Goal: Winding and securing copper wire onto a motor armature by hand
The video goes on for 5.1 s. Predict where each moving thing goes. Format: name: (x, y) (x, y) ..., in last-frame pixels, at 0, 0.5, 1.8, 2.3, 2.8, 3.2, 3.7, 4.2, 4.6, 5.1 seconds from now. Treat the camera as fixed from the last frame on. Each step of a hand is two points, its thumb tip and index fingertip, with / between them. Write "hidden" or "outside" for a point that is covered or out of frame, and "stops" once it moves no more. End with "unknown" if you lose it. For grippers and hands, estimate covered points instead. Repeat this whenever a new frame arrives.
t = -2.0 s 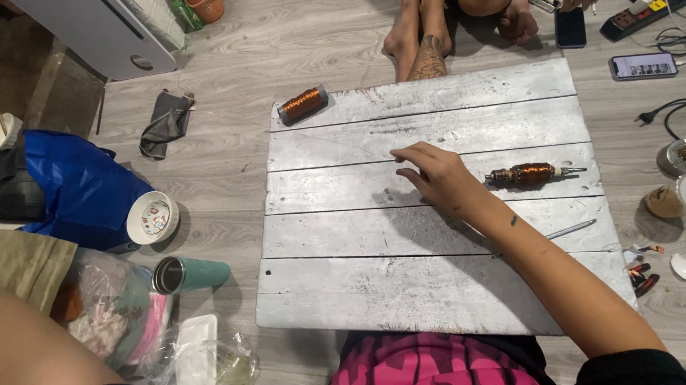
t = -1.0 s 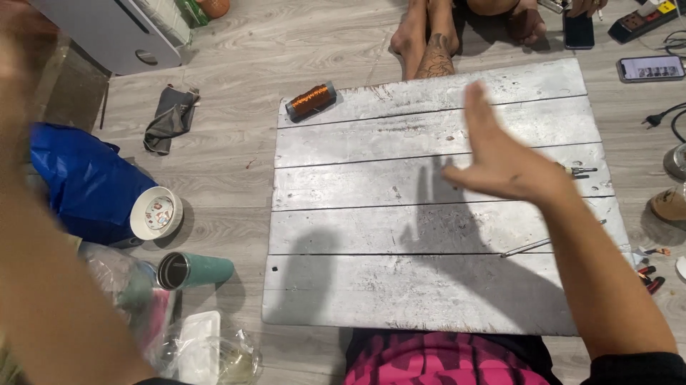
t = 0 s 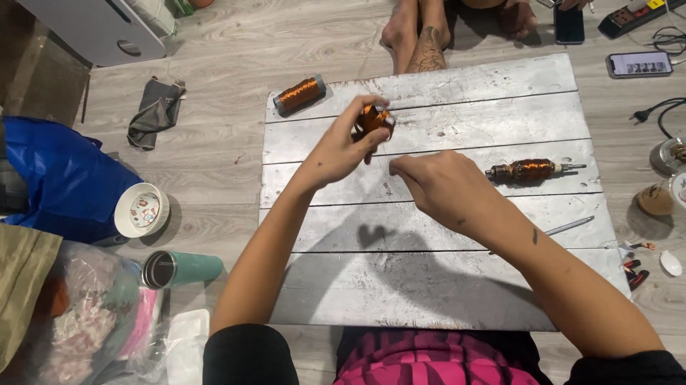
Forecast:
small round copper-wound armature: (373, 122) (352, 121) (388, 172) (376, 161) (385, 173) (404, 191) (387, 172) (379, 160) (394, 180) (392, 178)
left hand: (389, 127)/(387, 102) (346, 119)/(361, 101) (386, 186)/(378, 157) (379, 170)/(366, 153) (391, 184)/(385, 164) (406, 202)/(403, 178) (386, 183)/(380, 158) (381, 170)/(370, 150) (403, 192)/(393, 169) (393, 189)/(387, 163)
right hand: (402, 168)/(393, 170) (426, 180)/(413, 182) (411, 187)/(408, 191) (401, 202)/(393, 202) (417, 177)/(405, 178) (428, 162)/(419, 166) (412, 187)/(411, 188) (401, 196)/(397, 195) (421, 172)/(414, 177) (415, 182)/(413, 184)

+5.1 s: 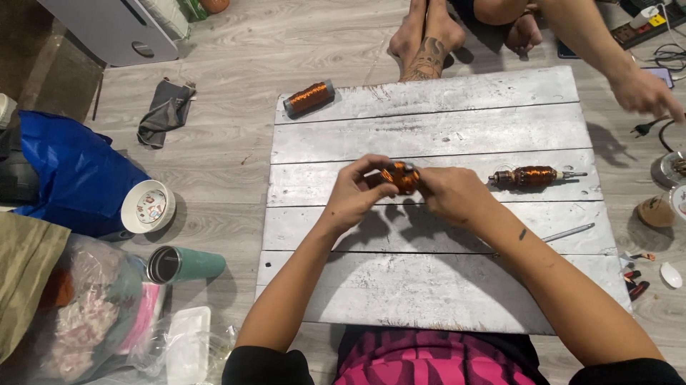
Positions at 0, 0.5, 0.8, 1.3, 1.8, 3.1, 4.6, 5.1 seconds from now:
small round copper-wound armature: (399, 178) (397, 170) (403, 186) (397, 178) (366, 144) (367, 156) hidden hidden
thin copper wire strand: hidden hidden hidden hidden hidden (389, 174) (410, 155) (404, 159)
left hand: (400, 188)/(394, 163) (402, 181)/(390, 159) (406, 198)/(403, 175) (401, 194)/(392, 166) (368, 159)/(355, 139) (386, 158)/(366, 139) (393, 163)/(396, 160) (395, 166)/(398, 164)
right hand: (421, 183)/(418, 185) (422, 187)/(412, 186) (435, 172)/(426, 176) (418, 178)/(413, 187) (407, 193)/(400, 162) (402, 183)/(399, 181) (428, 156)/(421, 148) (411, 163)/(411, 158)

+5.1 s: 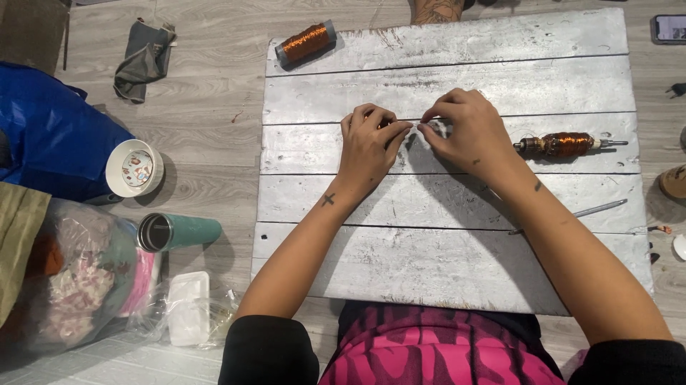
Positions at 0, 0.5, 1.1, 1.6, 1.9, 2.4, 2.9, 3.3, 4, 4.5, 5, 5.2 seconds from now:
thin copper wire strand: (417, 122) (429, 116) (423, 117) (422, 110) (423, 106) (432, 111) (466, 114) (459, 116) (451, 111) (461, 115) (451, 119) (451, 122)
left hand: (407, 130)/(410, 128) (406, 129)/(409, 127) (399, 123)/(403, 120) (373, 116)/(377, 113) (356, 114)/(362, 111) (383, 140)/(383, 117) (451, 129)/(452, 101) (451, 126)/(452, 119) (449, 115)/(450, 111) (453, 124)/(455, 118) (446, 115)/(448, 113) (450, 120)/(451, 120)
right hand: (425, 127)/(425, 121) (445, 99)/(440, 101) (459, 138)/(447, 117) (471, 110)/(466, 110) (494, 97)/(485, 102) (491, 103)/(485, 109) (493, 104)/(486, 110) (472, 122)/(469, 99) (467, 133)/(461, 125) (469, 115)/(469, 118) (484, 113)/(461, 133) (466, 131)/(451, 127)

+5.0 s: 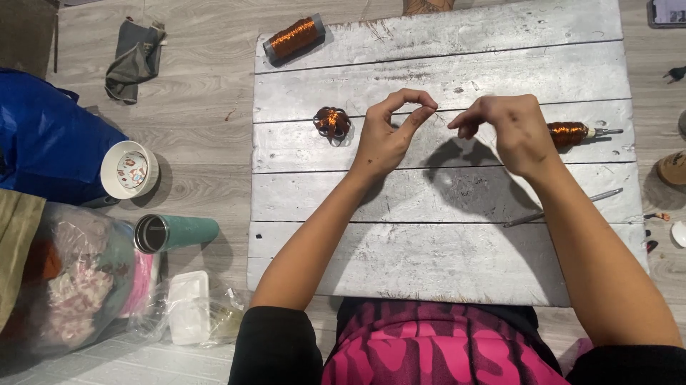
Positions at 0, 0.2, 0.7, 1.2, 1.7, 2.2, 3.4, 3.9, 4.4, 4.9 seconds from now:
thin copper wire strand: (439, 112) (440, 115) (439, 111) (445, 117) (449, 128) (454, 102) (445, 131) (445, 126) (445, 118) (447, 118)
left hand: (434, 108)/(436, 106) (437, 113)/(439, 113) (435, 110)/(437, 104) (436, 125)/(440, 116) (443, 133)/(444, 127) (438, 128)/(442, 108) (440, 137)/(434, 128) (442, 139)/(444, 138) (438, 130)/(437, 128) (447, 131)/(438, 121)
right hand: (473, 105)/(451, 126) (455, 124)/(440, 120) (450, 115)/(448, 114) (455, 113)/(451, 116) (459, 126)/(449, 135) (473, 99)/(469, 99) (452, 123)/(447, 116) (447, 129)/(449, 128) (456, 114)/(455, 113) (455, 113)/(459, 112)

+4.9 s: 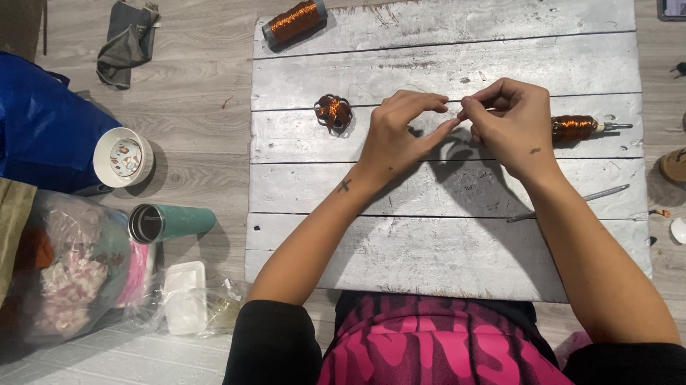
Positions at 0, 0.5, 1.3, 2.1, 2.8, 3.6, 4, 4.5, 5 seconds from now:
thin copper wire strand: (456, 109) (451, 110) (445, 106) (432, 101) (434, 99) (441, 105) stops
left hand: (456, 122)/(447, 112) (434, 116)/(453, 111) (442, 108)/(439, 101) (420, 89)/(421, 91) (424, 92)/(421, 89) (442, 112)/(433, 103) (440, 109)/(429, 102) (437, 101)/(428, 100) (442, 108)/(435, 107)
right hand: (464, 104)/(467, 103) (463, 104)/(458, 101) (456, 107)/(454, 108) (441, 120)/(444, 108) (441, 111)/(440, 96) (446, 110)/(443, 109) (444, 108)/(444, 105) (443, 111)/(445, 107) (440, 113)/(444, 97)

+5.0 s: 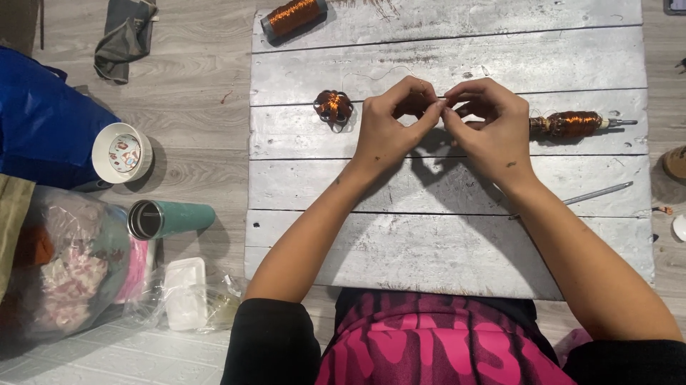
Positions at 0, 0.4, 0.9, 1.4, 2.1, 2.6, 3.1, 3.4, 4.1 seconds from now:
thin copper wire strand: (443, 102) (437, 97) (448, 109) (445, 108) (444, 120) (441, 107) (441, 102) (441, 105) (426, 100)
left hand: (444, 104)/(437, 102) (437, 101)/(433, 101) (444, 115)/(442, 110) (443, 112)/(439, 113) (443, 124)/(435, 118) (439, 108)/(430, 108) (436, 104)/(425, 107) (439, 108)/(427, 107) (423, 86)/(410, 93)
right hand: (442, 109)/(446, 93) (445, 112)/(441, 95) (455, 105)/(453, 102) (452, 111)/(453, 105) (452, 120)/(451, 119) (444, 113)/(443, 111) (446, 105)/(447, 104) (457, 107)/(450, 107) (442, 133)/(435, 124)

